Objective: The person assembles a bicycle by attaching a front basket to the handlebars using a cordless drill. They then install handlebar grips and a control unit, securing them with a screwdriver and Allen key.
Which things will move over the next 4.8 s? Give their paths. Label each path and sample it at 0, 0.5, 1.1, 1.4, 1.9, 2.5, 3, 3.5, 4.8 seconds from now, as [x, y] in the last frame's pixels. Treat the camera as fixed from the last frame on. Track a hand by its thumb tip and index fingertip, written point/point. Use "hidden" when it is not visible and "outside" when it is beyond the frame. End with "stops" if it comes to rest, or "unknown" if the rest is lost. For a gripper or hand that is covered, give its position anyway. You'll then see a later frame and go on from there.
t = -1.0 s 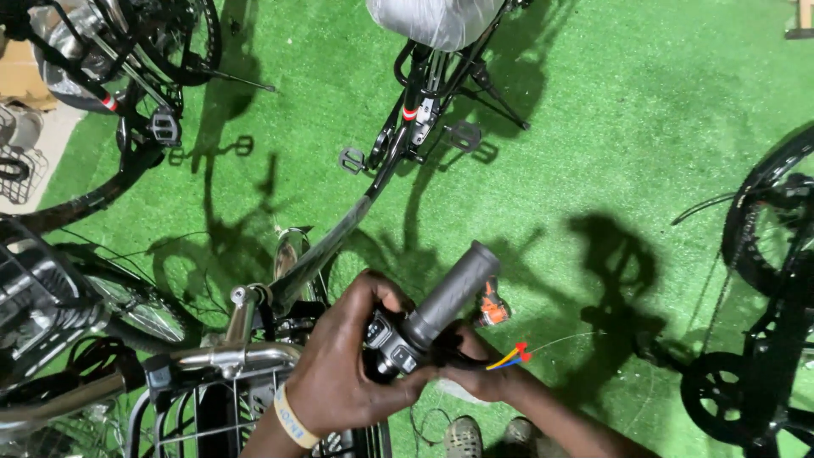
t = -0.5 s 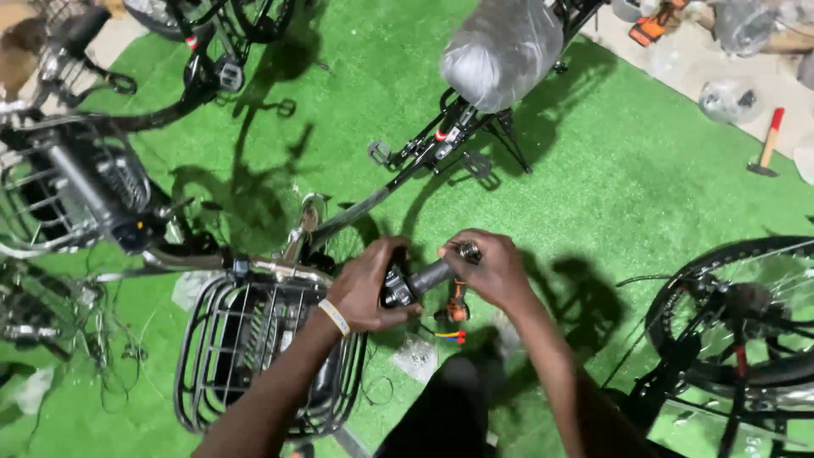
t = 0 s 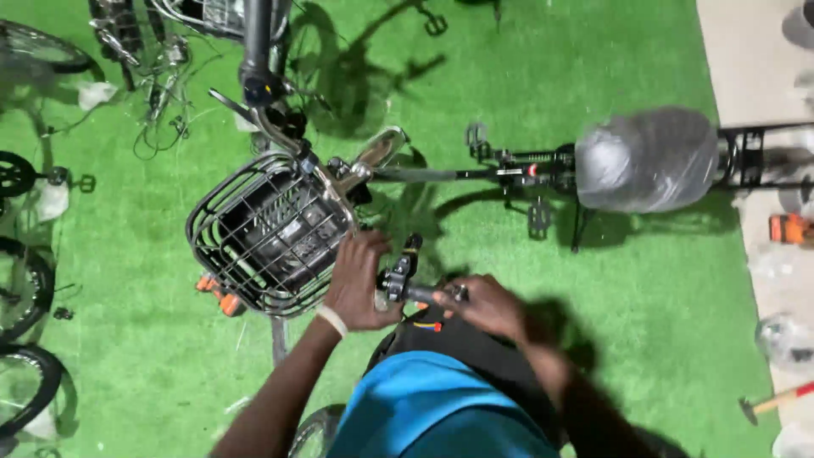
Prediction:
black handlebar grip with control unit: [417, 293] [440, 284] stops
folding Allen key set: [458, 293] [453, 260] [454, 238] [413, 222] [353, 215] [332, 247] [422, 265] [445, 278] [464, 280]
left hand: [407, 301]/[394, 248] [419, 288]/[413, 290] [430, 283]/[423, 286] [411, 289]/[416, 288] [342, 251]/[348, 243] [359, 304]/[331, 302] [434, 309]/[416, 301] [461, 309]/[433, 312] [482, 327]/[483, 336]
right hand: [440, 290]/[447, 298] [435, 277]/[418, 272] [441, 256]/[427, 253] [402, 242]/[395, 243] [316, 216]/[323, 225] [326, 218]/[320, 231] [438, 249]/[411, 252] [419, 259]/[458, 231] [439, 240]/[428, 228]

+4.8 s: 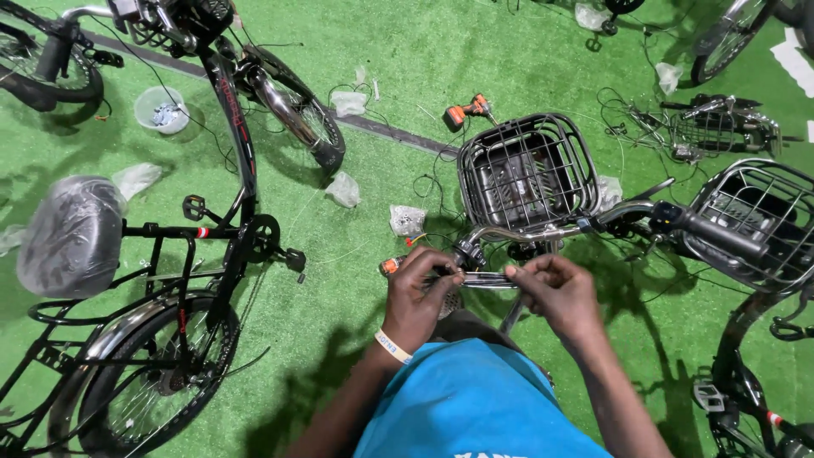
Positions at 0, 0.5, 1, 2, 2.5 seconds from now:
folding Allen key set: [486, 279] [471, 290] [457, 289] [532, 275] [516, 254]
left hand: [461, 274]/[455, 272] [456, 271]/[451, 268] [447, 269]/[450, 272] [480, 216]/[472, 229] [466, 212]/[458, 221]
right hand: [513, 275]/[522, 271] [463, 300]/[491, 230] [465, 298]/[457, 275] [525, 253]/[520, 274] [503, 245]/[502, 259]

